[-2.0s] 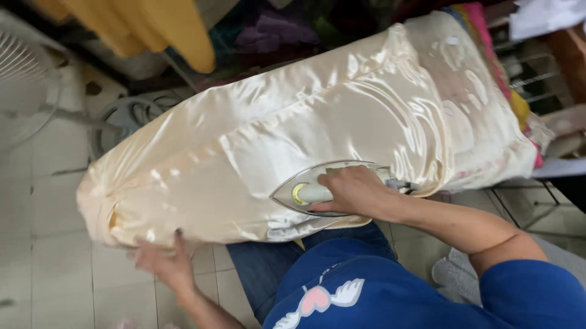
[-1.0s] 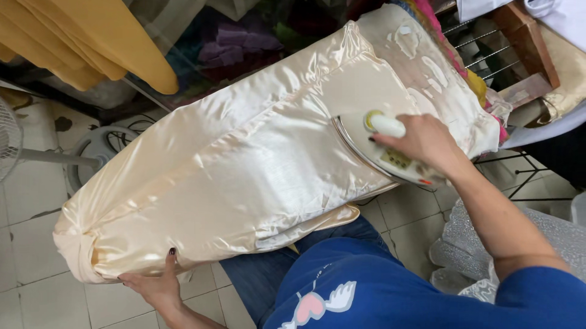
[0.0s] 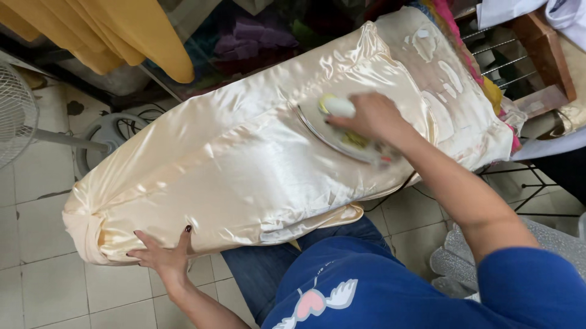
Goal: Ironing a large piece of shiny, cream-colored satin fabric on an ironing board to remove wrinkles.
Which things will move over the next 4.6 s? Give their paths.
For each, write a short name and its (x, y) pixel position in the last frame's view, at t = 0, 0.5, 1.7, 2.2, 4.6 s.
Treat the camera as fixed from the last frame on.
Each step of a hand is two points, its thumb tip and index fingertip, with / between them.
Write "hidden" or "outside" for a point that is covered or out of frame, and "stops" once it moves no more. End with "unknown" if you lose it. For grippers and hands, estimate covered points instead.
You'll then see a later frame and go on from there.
white electric iron: (348, 130) (333, 108) (339, 128) (326, 189) (492, 41)
left hand: (188, 230)/(133, 234) (188, 228)/(132, 231) (186, 232)/(131, 235) (181, 232)/(129, 235) (100, 280)/(82, 282)
right hand: (327, 121)/(349, 117) (312, 91)/(333, 93) (320, 131)/(333, 121) (313, 212)/(325, 189) (480, 34)/(518, 30)

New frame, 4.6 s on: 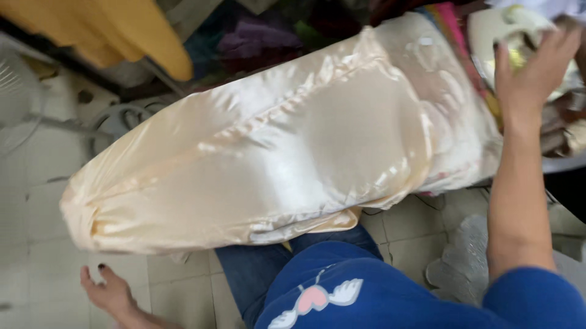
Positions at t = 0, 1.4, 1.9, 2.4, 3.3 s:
cream satin fabric: (256, 154) (267, 126) (287, 133) (283, 154) (230, 161)
left hand: (98, 267)/(81, 268) (35, 174)/(17, 155) (75, 223)/(87, 225) (51, 230)/(49, 226) (75, 199)/(58, 222)

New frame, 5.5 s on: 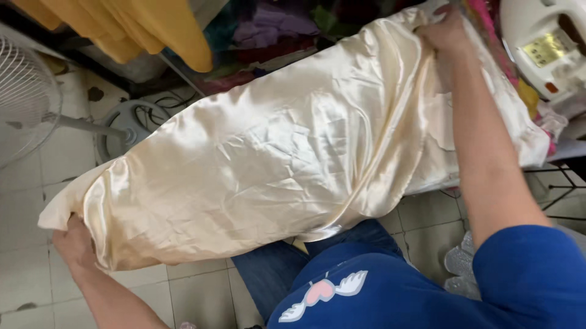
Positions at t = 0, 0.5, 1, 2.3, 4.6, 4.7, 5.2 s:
white electric iron: (543, 48) (543, 48) (543, 48) (543, 48) (510, 121) (487, 134) (450, 73)
cream satin fabric: (256, 155) (261, 157) (316, 158) (295, 165) (279, 152) (278, 154) (271, 152)
left hand: (74, 217)/(74, 211) (90, 215)/(94, 222) (44, 231)/(36, 242) (109, 208)/(70, 242) (90, 224)/(69, 238) (85, 222)/(63, 234) (87, 231)/(66, 238)
right hand: (418, 31)/(437, 15) (402, 194)/(392, 190) outside (370, 192)/(380, 135) (516, 91)/(538, 91) (483, 109)/(514, 115) (441, 35)/(472, 51)

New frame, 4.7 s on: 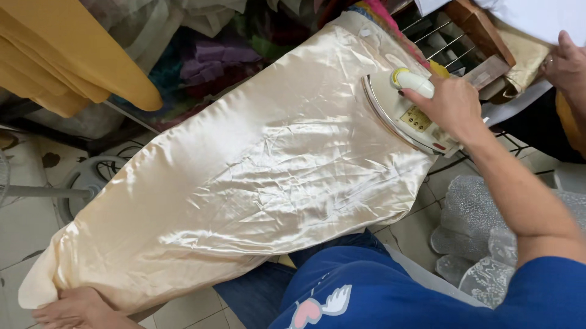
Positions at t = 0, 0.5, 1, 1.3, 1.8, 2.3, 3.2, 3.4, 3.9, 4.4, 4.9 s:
white electric iron: (415, 111) (371, 68) (377, 83) (406, 129) (342, 71) (370, 142) (316, 82) (329, 128) (327, 162) (282, 103) (298, 218)
cream satin fabric: (247, 178) (240, 179) (238, 177) (238, 177) (234, 182) (234, 179) (236, 186) (236, 186) (236, 182) (240, 184) (243, 178)
left hand: (49, 295)/(24, 315) (52, 304)/(27, 318) (54, 301)/(39, 309) (58, 303)/(32, 313) (53, 305)/(33, 316) (55, 302)/(34, 314) (56, 302)/(32, 317) (59, 305)/(33, 318) (59, 304)/(41, 313) (62, 297)/(39, 315) (64, 302)/(50, 310)
right hand: (405, 92)/(432, 92) (355, 39)/(385, 47) (362, 52)/(386, 64) (398, 104)/(426, 112) (325, 39)/(350, 41) (357, 129)/(381, 131) (296, 66)/(322, 60) (315, 122)/(326, 111) (314, 158)/(334, 143) (260, 96)/(278, 81) (308, 231)/(318, 203)

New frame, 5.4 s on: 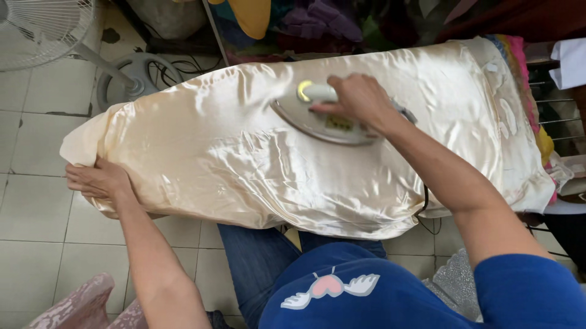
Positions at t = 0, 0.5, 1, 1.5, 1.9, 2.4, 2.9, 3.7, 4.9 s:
white electric iron: (330, 114) (327, 129) (368, 166) (276, 102) (262, 163) (268, 148) (255, 121) (256, 187) (202, 122)
cream satin fabric: (288, 146) (289, 148) (289, 138) (303, 145) (305, 143) (309, 147) (306, 145) (301, 141) (304, 149)
right hand: (314, 106)/(334, 97) (310, 131)/(325, 116) (362, 167)/(373, 154) (251, 100)/(272, 86) (246, 179)/(257, 154) (250, 154)/(269, 131) (233, 128)/(247, 105) (234, 201)/(251, 178) (170, 119)/(191, 99)

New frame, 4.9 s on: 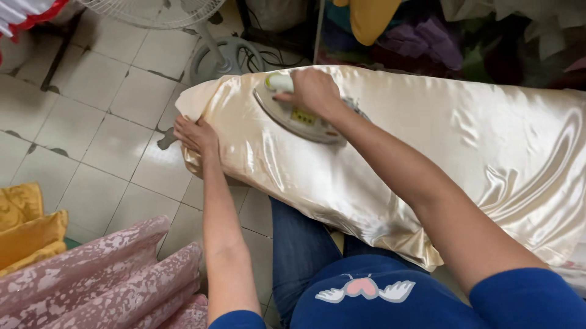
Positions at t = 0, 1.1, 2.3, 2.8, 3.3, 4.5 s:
white electric iron: (300, 110) (222, 120) (290, 83) (301, 167) (275, 125) (346, 88)
cream satin fabric: (375, 160) (365, 149) (361, 153) (371, 153) stops
left hand: (196, 121)/(185, 117) (152, 93)/(160, 99) (180, 107)/(178, 105) (208, 130)/(176, 114) (208, 133)/(177, 118) (213, 127)/(179, 116)
right hand: (276, 100)/(296, 87) (191, 120)/(209, 104) (271, 71)/(284, 60) (287, 180)/(300, 161) (249, 127)/(268, 109) (331, 70)/(352, 72)

